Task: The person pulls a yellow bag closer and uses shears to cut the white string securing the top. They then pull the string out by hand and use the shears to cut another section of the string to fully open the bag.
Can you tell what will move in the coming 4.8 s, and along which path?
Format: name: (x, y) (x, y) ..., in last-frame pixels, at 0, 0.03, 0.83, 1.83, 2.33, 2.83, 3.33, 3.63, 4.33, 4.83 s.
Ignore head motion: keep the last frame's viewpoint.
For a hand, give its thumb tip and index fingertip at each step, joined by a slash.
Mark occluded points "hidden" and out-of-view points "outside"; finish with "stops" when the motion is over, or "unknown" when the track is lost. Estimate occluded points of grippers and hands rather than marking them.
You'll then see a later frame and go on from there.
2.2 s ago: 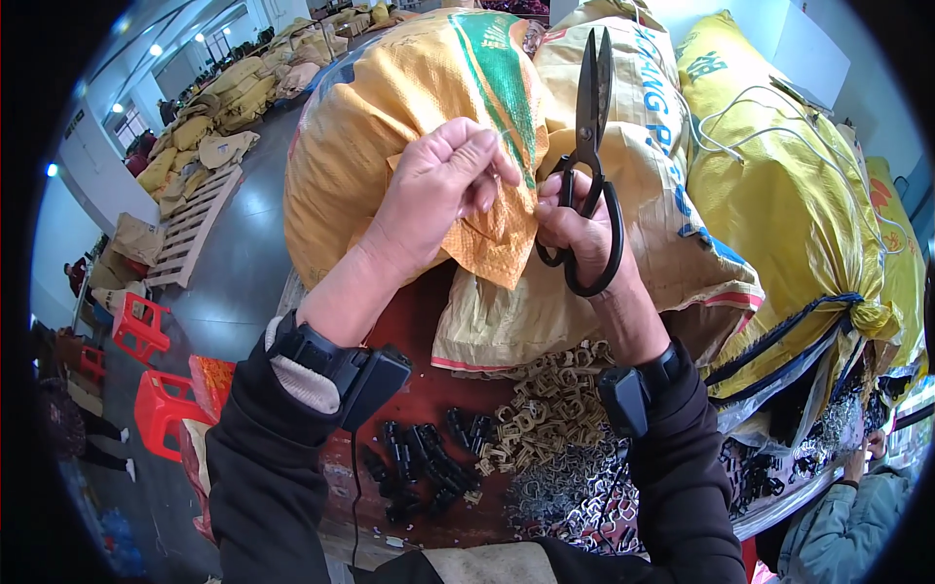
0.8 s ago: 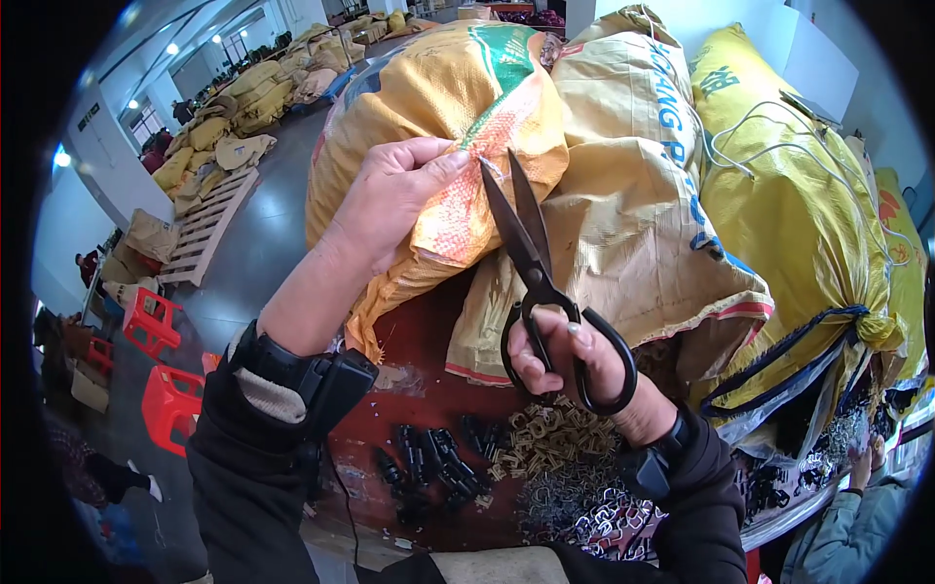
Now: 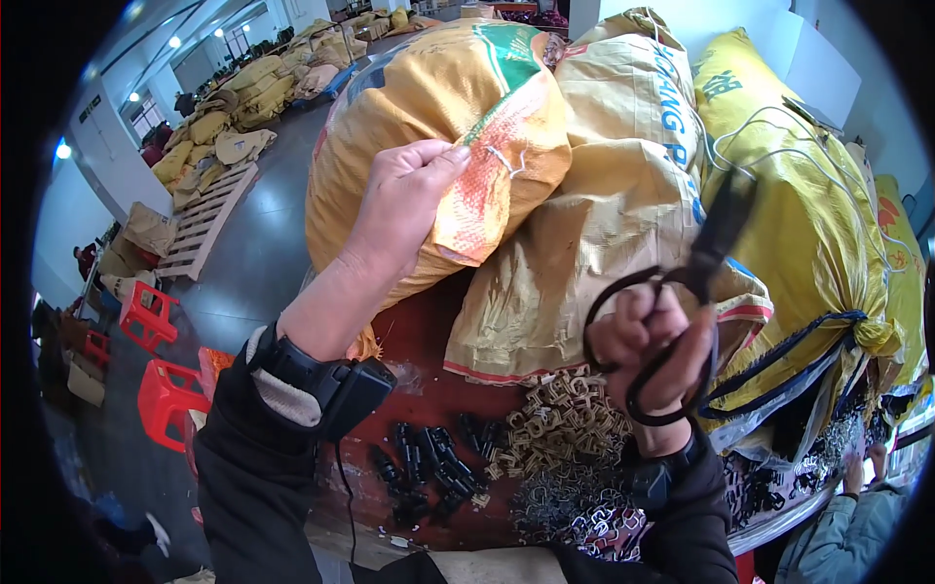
black metal shears: (698, 272) (673, 269) (566, 277) (569, 277) (563, 289) (568, 275) (645, 286) (667, 248) (584, 131) (615, 238)
white sack string: (505, 161) (505, 161) (505, 161) (505, 161) (520, 164) (535, 167) (538, 185) stops
left hand: (477, 146)/(493, 164) (477, 147)/(493, 164) (514, 157)/(522, 181) (514, 175)/(502, 199) (515, 178)/(497, 202) (516, 180)/(501, 204) (501, 181)/(486, 211) (503, 182)/(496, 203) (521, 193)/(518, 194) (521, 190)/(528, 179)
right hand: (694, 315)/(621, 324) (680, 311)/(608, 329) (602, 312)/(544, 351) (613, 307)/(550, 355) (609, 316)/(547, 367) (613, 307)/(547, 356) (684, 310)/(613, 333) (684, 264)/(638, 300) (544, 184)/(552, 171) (612, 298)/(578, 307)

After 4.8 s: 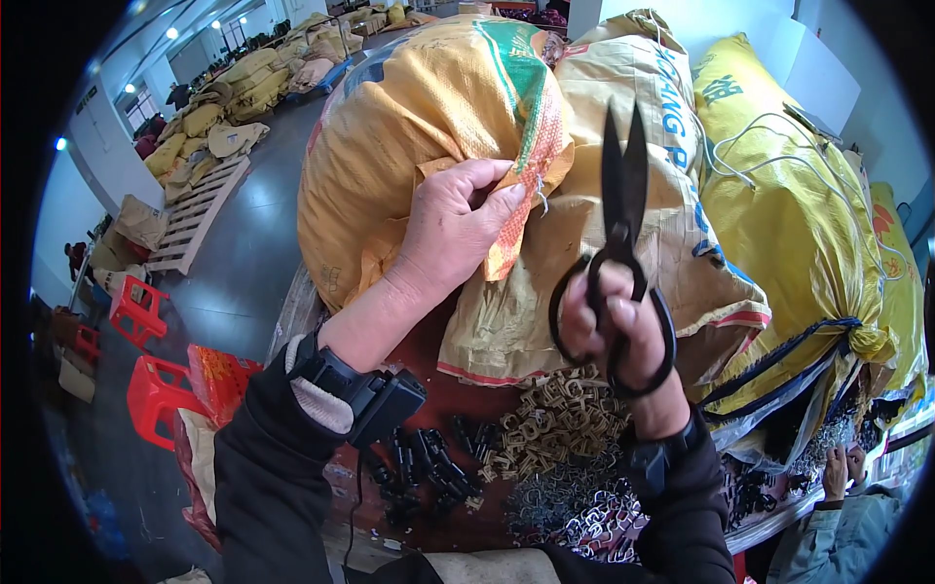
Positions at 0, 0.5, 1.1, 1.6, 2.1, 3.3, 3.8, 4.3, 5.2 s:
black metal shears: (619, 241) (571, 300) (584, 287) (575, 294) (574, 289) (568, 289) (595, 284) (587, 291) (586, 285)
white sack string: (542, 194) (542, 194) (542, 194) (542, 194) (542, 194) (542, 194) (566, 157) (528, 160) (526, 206)
left hand: (524, 189)/(530, 177) (525, 193)/(529, 182) (529, 190)/(531, 177) (540, 165)/(536, 167) (540, 167)/(532, 180) (534, 170)/(532, 180) (533, 162)/(533, 178) (516, 166)/(515, 154) (517, 192)/(506, 181)
right hand: (615, 302)/(579, 309) (594, 353)/(546, 369) (606, 330)/(557, 354) (601, 333)/(549, 364) (602, 326)/(547, 359) (598, 317)/(549, 362) (620, 320)/(569, 343) (625, 320)/(567, 360) (609, 312)/(561, 349)

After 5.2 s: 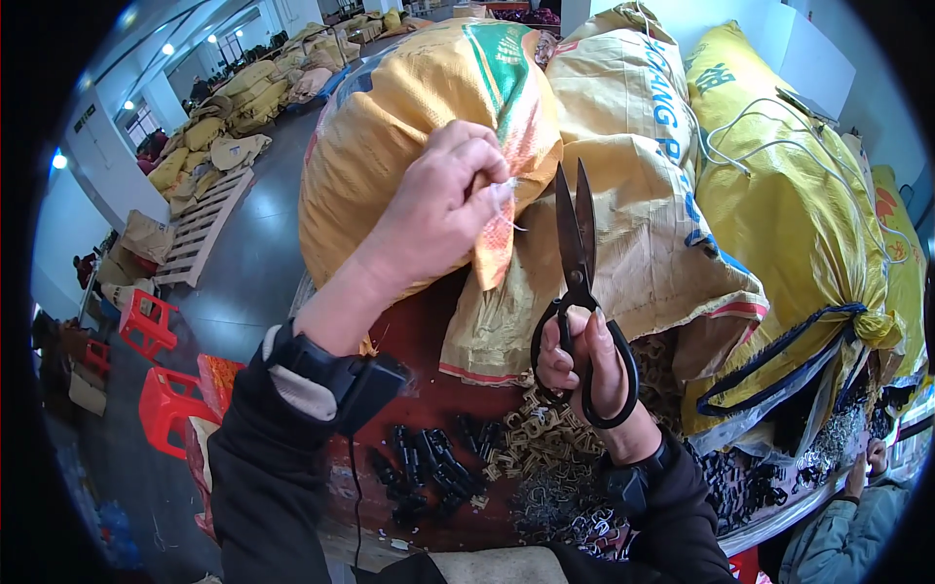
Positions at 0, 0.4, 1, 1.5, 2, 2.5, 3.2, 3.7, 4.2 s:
black metal shears: (577, 280) (579, 277) (559, 290) (573, 291) (562, 280) (731, 266) (587, 121) (613, 128) (681, 114)
white sack string: (511, 204) (531, 156) (531, 156) (531, 156) (531, 156) (531, 156) (530, 179) (560, 199) (565, 166)
left hand: (502, 192)/(490, 182) (506, 249)/(503, 233) (516, 166)/(513, 160) (508, 165)/(507, 167) (512, 171)/(506, 173) (473, 175)/(471, 182) (519, 192)/(508, 188) (517, 209)/(510, 201) (488, 181)/(500, 169)
right hand: (601, 307)/(555, 346) (602, 310)/(556, 348) (600, 320)/(538, 361) (623, 317)/(553, 367) (608, 305)/(540, 359) (728, 291)/(662, 301) (535, 169)/(551, 161) (565, 192)/(566, 180) (624, 184)/(624, 167)

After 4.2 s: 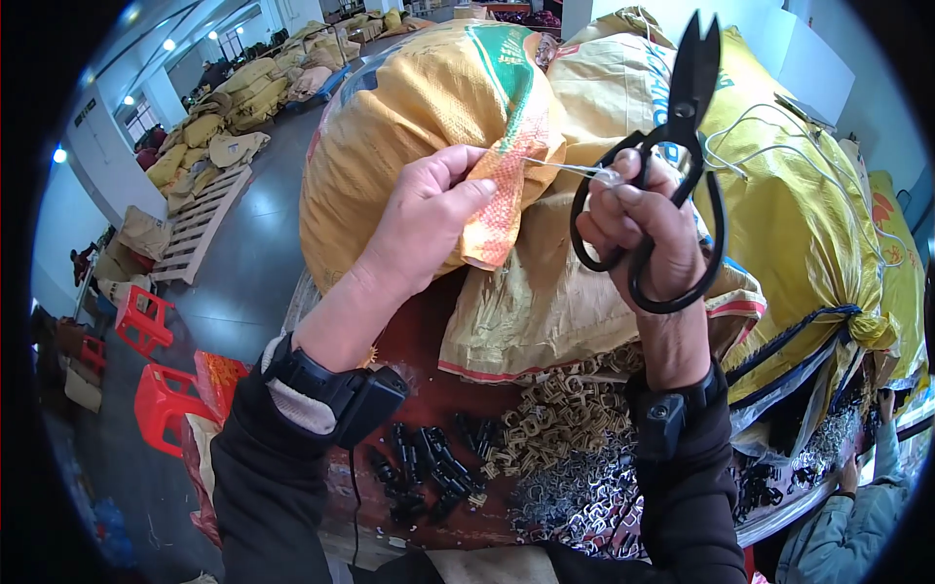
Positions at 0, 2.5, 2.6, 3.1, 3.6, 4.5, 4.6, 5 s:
black metal shears: (682, 120) (556, 286) (554, 282) (553, 282) (555, 290) (662, 314) (664, 319) (702, 343)
white sack string: (570, 168) (523, 167) (523, 167) (523, 167) (523, 185) hidden hidden hidden
right hand: (626, 187)/(626, 170) (594, 319)/(540, 364) (592, 314)/(537, 361) (594, 313)/(538, 361) (591, 317)/(540, 364) (687, 349)/(611, 390) (696, 354)/(616, 392) (728, 384)/(630, 419)

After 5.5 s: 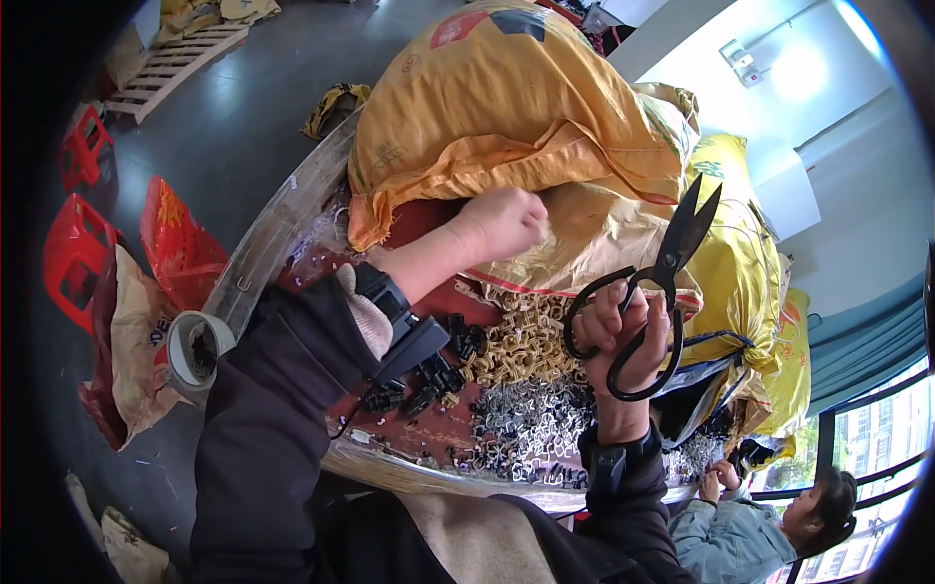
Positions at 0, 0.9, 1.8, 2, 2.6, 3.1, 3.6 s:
black metal shears: (666, 266) (565, 229) (450, 200) (414, 162) (422, 159) (413, 210) (420, 220)
orange-yellow woven sack with green print: (511, 109) (502, 115) (488, 118) (467, 119) (462, 120) (446, 122) (446, 122)
left hand: (539, 232)/(535, 231) (375, 202)/(366, 197) (393, 210)/(388, 215) (385, 208)/(384, 217) (371, 207)/(375, 213) (386, 213)/(388, 218) (363, 206)/(373, 215)
right hand: (668, 293)/(620, 301) (537, 263)/(537, 273) (434, 237)/(448, 234) (402, 186)/(430, 178) (419, 185)/(446, 169) (421, 215)/(435, 236) (432, 211)/(438, 250)

